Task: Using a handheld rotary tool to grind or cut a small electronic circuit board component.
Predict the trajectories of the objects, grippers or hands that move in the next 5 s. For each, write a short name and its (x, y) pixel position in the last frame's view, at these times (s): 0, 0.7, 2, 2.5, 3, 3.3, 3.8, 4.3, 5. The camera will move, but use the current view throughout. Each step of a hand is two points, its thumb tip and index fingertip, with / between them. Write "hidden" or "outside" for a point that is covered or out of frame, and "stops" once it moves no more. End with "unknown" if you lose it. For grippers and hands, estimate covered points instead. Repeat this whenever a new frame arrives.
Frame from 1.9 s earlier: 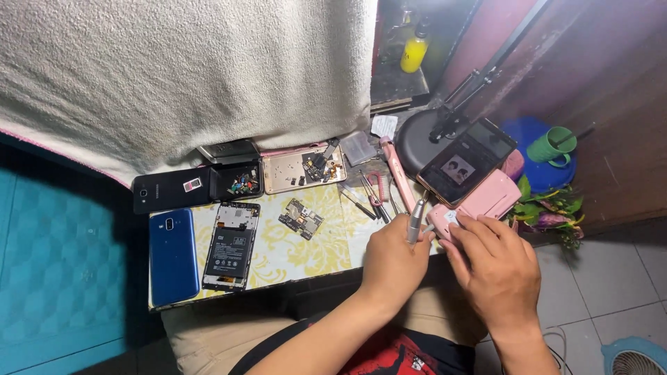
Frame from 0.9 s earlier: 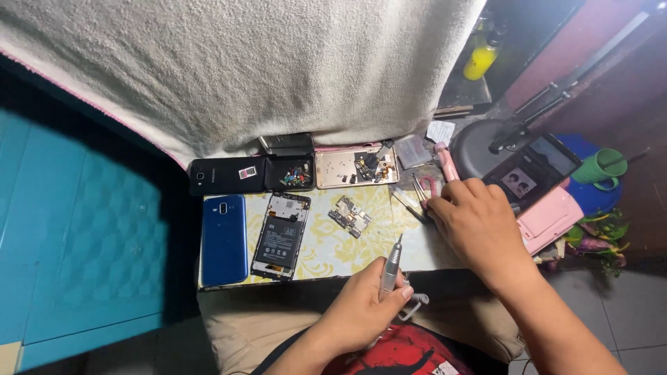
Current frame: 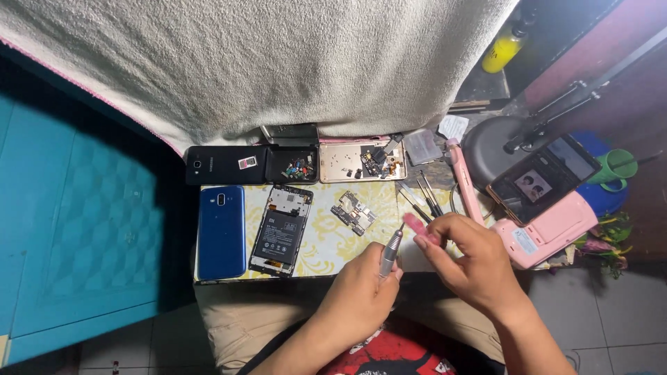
silver rotary tool handpiece: (389, 255) (380, 251) (375, 244) (379, 247) (376, 245) (364, 238) (367, 202) (434, 201) (463, 165)
small pink brush: (419, 227) (416, 209) (394, 211) (395, 214) (401, 212) (431, 190) (441, 178) stops
left hand: (396, 272)/(390, 270) (393, 271)/(388, 272) (380, 263)/(373, 265) (393, 266)/(387, 265) (387, 263)/(385, 266) (383, 257)/(377, 255) (388, 212)/(394, 199) (449, 191)/(446, 176) (414, 176)/(427, 173)
right hand: (426, 240)/(439, 245) (420, 217)/(431, 234) (402, 214)/(419, 233) (408, 213)/(418, 231) (405, 211)/(424, 234) (434, 200)/(447, 202) (388, 328)/(391, 264) (434, 248)/(447, 217) (453, 188)/(471, 185)

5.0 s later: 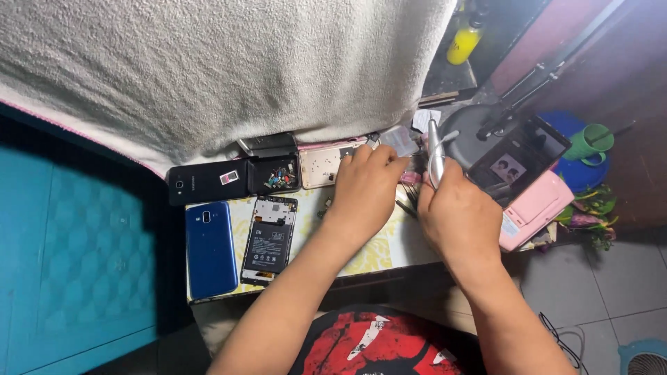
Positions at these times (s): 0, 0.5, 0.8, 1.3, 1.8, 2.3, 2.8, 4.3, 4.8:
silver rotary tool handpiece: (436, 156) (429, 150) (427, 138) (427, 146) stops
small pink brush: (410, 178) (397, 178) (358, 188) (331, 203) (363, 241) (354, 246) (378, 236) (362, 217) (338, 211)
small phone circuit board: (338, 214) (338, 214) (338, 214) (338, 214) (338, 214) (338, 214) (342, 215) (344, 216) (348, 203)
left hand: (390, 172)/(403, 167) (380, 174)/(387, 170) (354, 196)/(360, 184) (328, 209)/(331, 199) (358, 251)/(343, 209) (301, 250)/(297, 220) (296, 233)/(308, 206) (319, 204)/(342, 187) (322, 204)/(349, 183)
right hand: (428, 180)/(446, 174) (423, 171)/(442, 171) (418, 176)/(442, 146) (409, 182)/(435, 143) (371, 249)/(371, 238) (336, 240)/(359, 219) (350, 239)/(379, 235) (375, 232)/(386, 235) (356, 220)/(368, 221)

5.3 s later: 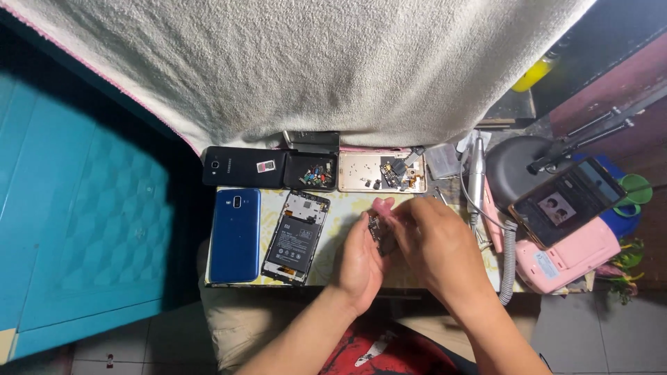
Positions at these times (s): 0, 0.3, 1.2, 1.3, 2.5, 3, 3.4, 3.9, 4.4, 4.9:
small pink brush: (384, 208) (383, 207) hidden hidden (385, 224) (388, 230) (385, 218) (373, 220) (414, 211) (381, 214)
small phone circuit board: (379, 231) (382, 234) (385, 234) (384, 232) (362, 217) (371, 215) (370, 214) (379, 213) (377, 219) (369, 233)
left hand: (362, 210)/(386, 197) (369, 211)/(388, 198) (373, 217)/(393, 198) (378, 219)/(397, 200) (334, 208)/(356, 183) (344, 205)/(367, 181) (350, 209)/(369, 179) (355, 214)/(370, 186) (353, 212)/(370, 182) (344, 212)/(383, 191)
right hand: (392, 220)/(398, 209) (391, 215)/(383, 200) (385, 227)/(402, 232) (380, 232)/(397, 236) (385, 232)/(386, 220) (388, 241)/(390, 230) (389, 225)/(393, 215) (374, 231)/(378, 220) (403, 227)/(408, 221) (378, 231)/(381, 221)

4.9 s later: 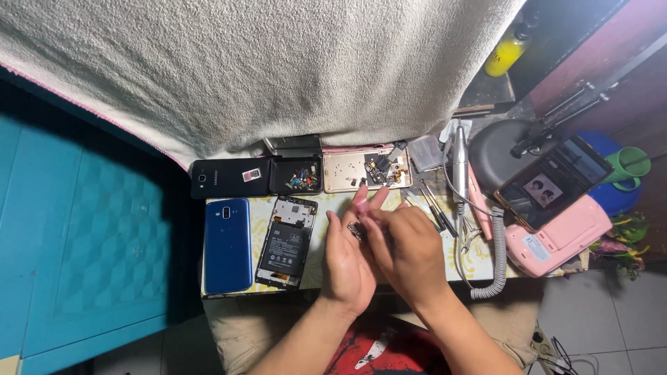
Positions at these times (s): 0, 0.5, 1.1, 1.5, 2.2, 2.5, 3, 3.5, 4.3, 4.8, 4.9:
small pink brush: (363, 209) (409, 217) (399, 221) stops
small glass bottle: hidden hidden hidden hidden (365, 280) hidden hidden hidden (368, 253) stops
white dropper cap: hidden hidden hidden hidden (394, 269) (389, 269) (390, 252) (408, 279) (375, 244) stops
left hand: (329, 211)/(369, 186) (369, 220)/(360, 180) (381, 229)/(376, 201) (383, 246)/(380, 223) (368, 282)/(372, 248) (363, 269)/(362, 269) (380, 271)/(364, 262) (404, 305)/(393, 296) (382, 257)/(372, 242) (377, 252)/(362, 248) (379, 253)/(364, 247)
right hand: (364, 226)/(366, 216) (415, 229)/(422, 225) outside outside/(645, 1) (382, 272)/(392, 276) (369, 257)/(394, 288) (370, 253)/(396, 270) (382, 269)/(408, 287) (379, 255)/(379, 201) (372, 241)/(366, 228) (373, 240)/(364, 225)

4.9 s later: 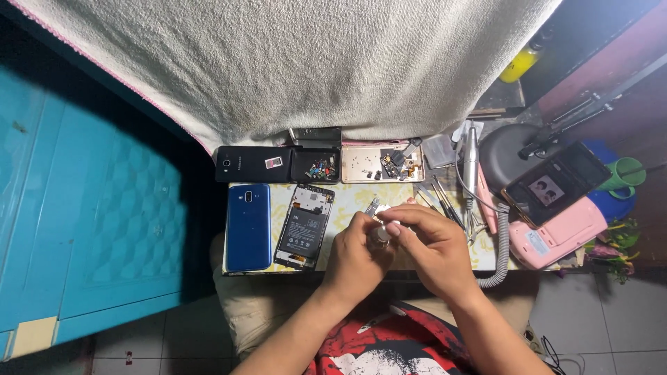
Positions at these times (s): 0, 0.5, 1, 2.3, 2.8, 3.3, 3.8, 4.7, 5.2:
small glass bottle: (378, 237) (373, 236) (351, 235) (329, 240) (334, 238) (332, 236) (331, 232) (330, 233) (375, 239)
white dropper cap: (389, 227) (382, 223) (427, 194) (382, 219) (395, 219) (407, 205) (397, 197) (386, 212) (435, 212)
left hand: (393, 241)/(378, 235) (383, 238)/(372, 232) (372, 226)/(361, 221) (351, 223)/(341, 229) (357, 220)/(346, 228) (358, 219)/(347, 226) (356, 217)/(346, 224) (354, 218)/(343, 225) (396, 231)/(377, 237)
right hand: (390, 227)/(383, 213) (379, 235)/(378, 203) (423, 205)/(439, 178) (376, 226)/(382, 209) (392, 224)/(398, 209) (403, 208)/(407, 197) (397, 203)/(400, 189) (381, 218)/(385, 203) (433, 223)/(452, 205)

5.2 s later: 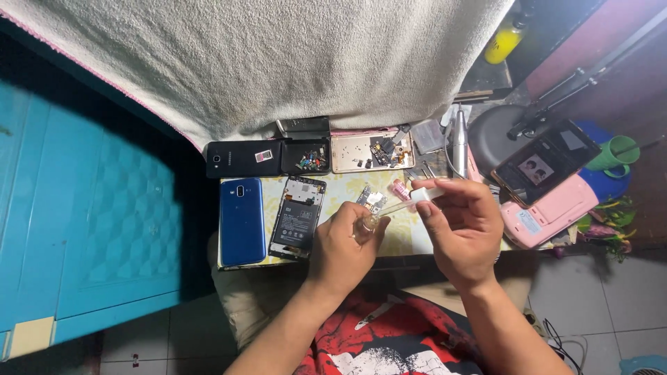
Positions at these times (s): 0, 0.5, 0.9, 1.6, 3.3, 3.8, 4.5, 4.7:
small glass bottle: (365, 227) (378, 235) (382, 236) (386, 235) hidden hidden hidden hidden
white dropper cap: (421, 196) (406, 215) (402, 225) (410, 235) hidden hidden hidden hidden
left hand: (385, 218)/(366, 225) (390, 235)/(377, 229) (391, 233)/(384, 228) (389, 240)/(379, 235) unknown
right hand: (420, 207)/(437, 188) (393, 222)/(406, 212) (397, 225)/(414, 226) (386, 230)/(409, 224) unknown

